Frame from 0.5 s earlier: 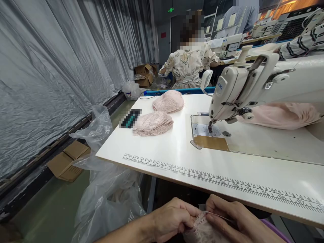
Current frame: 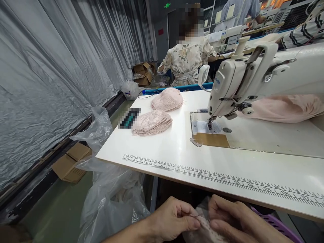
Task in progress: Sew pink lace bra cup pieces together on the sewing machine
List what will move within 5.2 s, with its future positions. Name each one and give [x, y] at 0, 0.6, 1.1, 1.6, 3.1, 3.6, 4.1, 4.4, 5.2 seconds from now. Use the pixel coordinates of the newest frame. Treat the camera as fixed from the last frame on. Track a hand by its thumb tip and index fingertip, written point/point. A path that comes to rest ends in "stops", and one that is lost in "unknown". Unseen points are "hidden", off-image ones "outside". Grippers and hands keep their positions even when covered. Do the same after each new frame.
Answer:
pink lace bra cup piece with sheer mesh lining: [201, 227] [210, 242] [200, 238] outside [184, 235] [192, 240] [188, 242] [182, 242] [175, 225]
left hand: [205, 225]/[202, 231] [207, 241]/[208, 242] [197, 234]/[192, 236] outside [177, 238]/[174, 232] [178, 237]/[174, 236] [176, 240]/outside outside [159, 228]/[142, 225]
right hand: [209, 225]/[216, 231] outside/[195, 214] outside outside outside/[199, 231] unknown

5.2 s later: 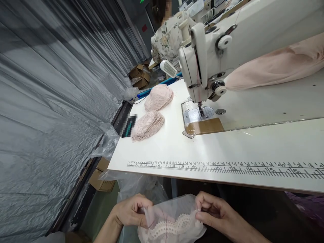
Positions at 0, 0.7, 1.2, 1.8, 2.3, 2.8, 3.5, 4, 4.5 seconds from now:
pink lace bra cup piece with sheer mesh lining: [172, 221] [166, 220] [164, 232] [167, 228] [169, 229] [168, 231] [176, 242] outside [186, 242]
left hand: [151, 226]/[145, 225] [145, 220]/[141, 222] [144, 231]/[141, 238] [143, 226]/[141, 233] [144, 226]/[140, 230] [142, 223]/[138, 226] [150, 242]/[159, 242] outside/[173, 241] [171, 240]/[181, 236]
right hand: [193, 211]/[203, 216] [192, 216]/[186, 199] [186, 230]/[185, 235] [188, 238]/[183, 235] [187, 226]/[189, 239] [188, 240]/outside [194, 240]/outside outside [189, 234]/[214, 240]

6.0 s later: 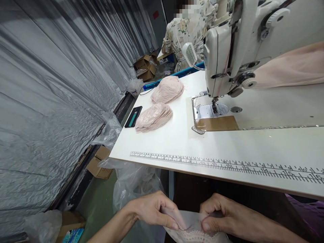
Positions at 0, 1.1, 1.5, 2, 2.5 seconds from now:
pink lace bra cup piece with sheer mesh lining: [192, 230] [193, 234] [193, 234] [200, 242] outside
left hand: [179, 232]/[186, 226] [183, 236]/[194, 230] outside/[193, 231] outside outside
right hand: [201, 228]/[213, 236] [204, 236]/outside [204, 236]/outside outside outside

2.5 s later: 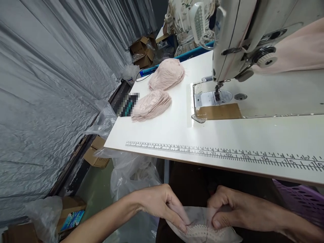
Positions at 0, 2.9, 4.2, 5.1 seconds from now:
pink lace bra cup piece with sheer mesh lining: [200, 227] [177, 205] [190, 203] [191, 207]
left hand: [191, 235]/[192, 227] [171, 196]/[172, 209] [191, 214]/[183, 207] [191, 214]/[189, 209]

